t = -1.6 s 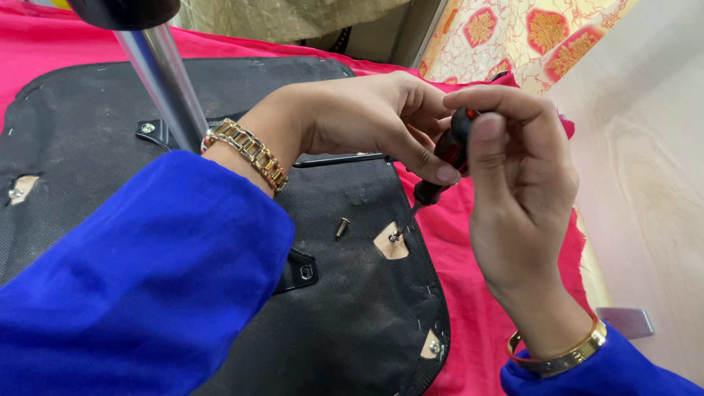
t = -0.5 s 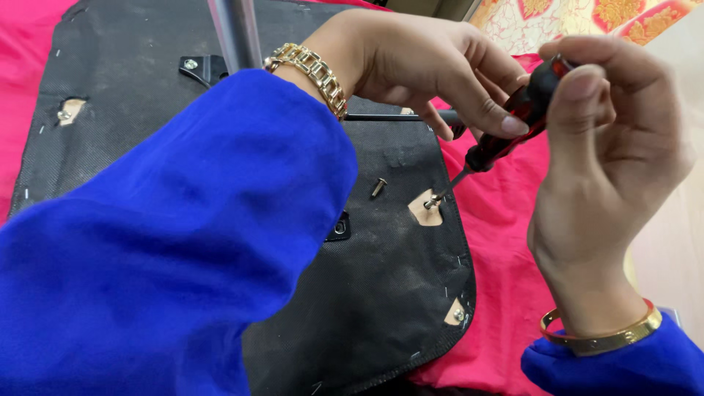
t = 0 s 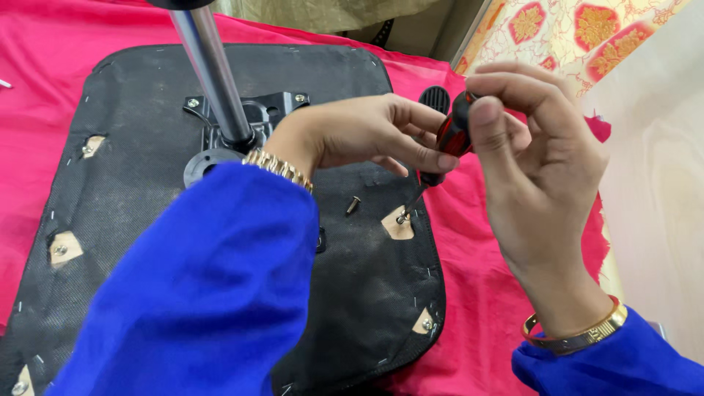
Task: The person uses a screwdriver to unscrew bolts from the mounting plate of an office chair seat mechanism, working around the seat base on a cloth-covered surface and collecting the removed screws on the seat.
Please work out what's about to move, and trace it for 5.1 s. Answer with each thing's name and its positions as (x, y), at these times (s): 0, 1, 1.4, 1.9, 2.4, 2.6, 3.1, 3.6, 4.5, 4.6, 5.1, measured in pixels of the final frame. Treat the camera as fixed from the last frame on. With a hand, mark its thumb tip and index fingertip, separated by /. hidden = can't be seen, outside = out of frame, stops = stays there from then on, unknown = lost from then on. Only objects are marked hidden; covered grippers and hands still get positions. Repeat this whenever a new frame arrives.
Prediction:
red and black screwdriver: (445, 151) (467, 161) (483, 149) (475, 132) (464, 129) (465, 138) (470, 150) (460, 156) (448, 154) (447, 155) (453, 168)
metal bolt: (403, 219) hidden hidden hidden (411, 221) (417, 222) hidden hidden hidden hidden hidden
left hand: (445, 166)/(464, 151) (484, 173)/(453, 141) (511, 161)/(472, 84) (497, 153)/(493, 104) (489, 144)/(483, 106) (485, 161)/(472, 114) (497, 162)/(466, 123) (485, 169)/(470, 123) (468, 170)/(462, 142) (467, 176)/(456, 148) (470, 194)/(447, 160)
right hand: (483, 106)/(481, 89) (502, 134)/(505, 106) (532, 114)/(506, 95) (505, 106)/(499, 76) (496, 98)/(487, 68) (485, 100)/(496, 75) (498, 103)/(508, 68) (493, 101)/(505, 75) (468, 109)/(478, 88) (467, 95)/(471, 74) (485, 114)/(484, 92)

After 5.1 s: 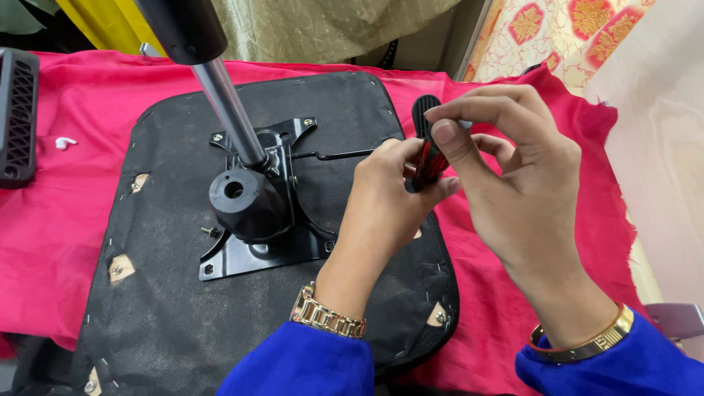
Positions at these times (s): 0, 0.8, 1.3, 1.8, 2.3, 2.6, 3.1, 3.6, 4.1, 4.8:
red and black screwdriver: (430, 165) (416, 165) (412, 160) (419, 163) (439, 164) (444, 152) (424, 154) (428, 159) (419, 154) (421, 160)
left hand: (455, 187)/(433, 160) (438, 196)/(424, 172) (435, 184)/(437, 164) (439, 183)/(432, 162) (448, 182)/(430, 152) (452, 179)/(432, 152) (442, 190)/(431, 173) (436, 195)/(427, 194) (423, 216)/(423, 202) (422, 226)/(417, 214)
right hand: (434, 116)/(434, 99) (410, 116)/(411, 101) (408, 108)/(409, 90) (421, 117)/(423, 92) (448, 128)/(450, 100) (470, 106)/(465, 77) (429, 98)/(438, 69) (435, 111)/(439, 87) (438, 104)/(435, 77) (419, 107)/(434, 85)

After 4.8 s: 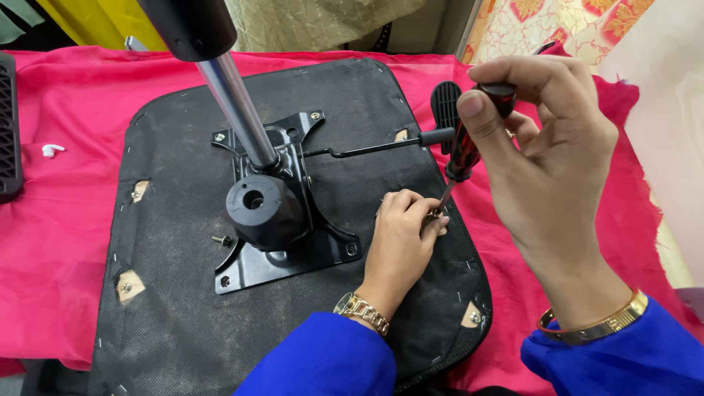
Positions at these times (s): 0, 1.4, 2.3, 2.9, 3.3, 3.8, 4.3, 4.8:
red and black screwdriver: (464, 152) (477, 147) (472, 155) (563, 142) (600, 176) (612, 251) (609, 317) (592, 305)
metal bolt: (436, 213) (439, 211) (440, 215) (403, 198) (377, 186) stops
left hand: (444, 219)/(438, 206) (447, 214)/(440, 202) (447, 217)/(440, 210) (410, 192)/(403, 180) (421, 231)/(416, 204) (433, 261)/(423, 236) (472, 313)/(477, 294) (471, 310)/(476, 298)
right hand: (464, 94)/(479, 68) (509, 81)/(506, 73) (448, 123)/(471, 99) (580, 112)/(623, 69) (648, 142)/(664, 123) (658, 224)/(630, 230) outside/(668, 297) (695, 275)/(660, 270)

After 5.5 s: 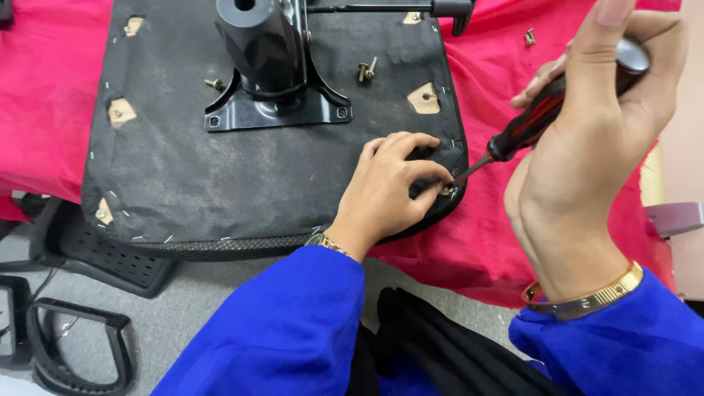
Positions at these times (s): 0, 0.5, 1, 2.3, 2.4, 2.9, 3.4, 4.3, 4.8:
red and black screwdriver: (528, 124) (529, 130) (543, 114) (544, 114) (549, 122) (548, 130) (532, 124) (496, 131) (506, 125)
metal bolt: (449, 189) (462, 188) (471, 188) (471, 195) (470, 198) (467, 198) (455, 194) (440, 189) (465, 194)
left hand: (439, 190)/(445, 181) (430, 179)/(435, 163) (471, 193)/(465, 178) (469, 198)/(455, 188) (467, 200)/(458, 189) (467, 202)/(455, 194) (464, 211)/(454, 186) (465, 223)/(457, 185) (469, 210)/(453, 189)
right hand: (621, 55)/(597, 78) (612, 45)/(548, 112) (612, 9)/(562, 50) (654, 19)/(567, 49) (668, 17)/(585, 39) (606, 40)/(574, 48) (639, 29)/(584, 40) (583, 60)/(560, 52) (550, 52)/(528, 55)

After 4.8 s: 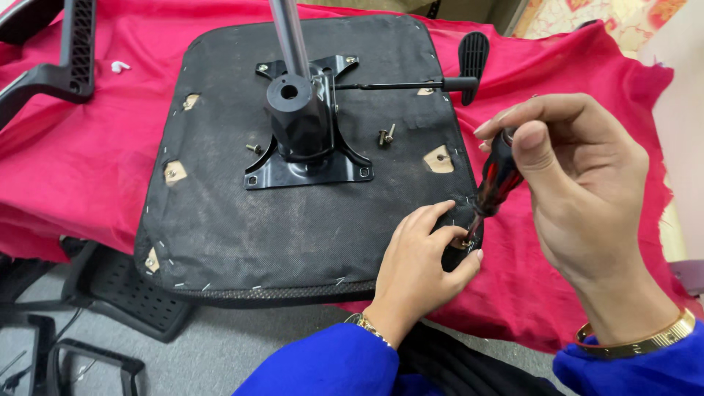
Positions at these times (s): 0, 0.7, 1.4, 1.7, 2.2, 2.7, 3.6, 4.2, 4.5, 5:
red and black screwdriver: (496, 183) (546, 185) (547, 188) (537, 201) (547, 191) (536, 182) (540, 173) (543, 183) (536, 192) (535, 198)
metal bolt: (465, 243) (536, 241) (518, 252) (514, 255) (504, 253) hidden hidden (521, 243) (515, 244) (511, 251)
left hand: (478, 256)/(463, 235) (489, 253)/(477, 234) (483, 264)/(469, 242) (484, 261)/(469, 247) (473, 211)/(470, 192) (565, 201)/(554, 144) (573, 189)/(559, 137) (440, 169)/(424, 193) stops
right hand: (526, 124)/(511, 124) (566, 139)/(536, 138) (590, 134)/(567, 107) (566, 155)/(549, 132) (586, 137)/(571, 116) (567, 147)/(557, 128) (571, 140)/(561, 123) (581, 141)/(548, 124) (544, 152)/(536, 135) (560, 152)/(540, 142)

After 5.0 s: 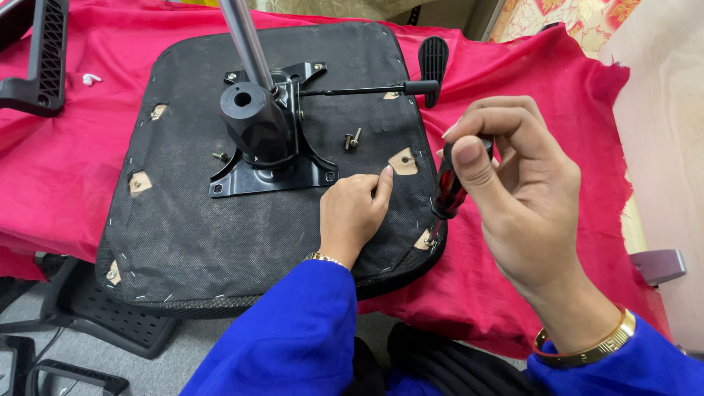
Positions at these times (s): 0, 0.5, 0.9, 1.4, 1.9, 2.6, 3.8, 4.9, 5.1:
red and black screwdriver: (450, 190) (454, 191) (456, 191) (455, 193) (459, 192) (466, 186) (453, 191) (470, 181) (463, 191)
right hand: (463, 145)/(454, 137) (464, 138)/(460, 132) (470, 142)/(465, 135) (462, 148)/(459, 135) (471, 143)/(468, 130) (501, 139)/(477, 133) (470, 138)/(463, 135) (516, 127)/(487, 123) (484, 146)/(477, 136)

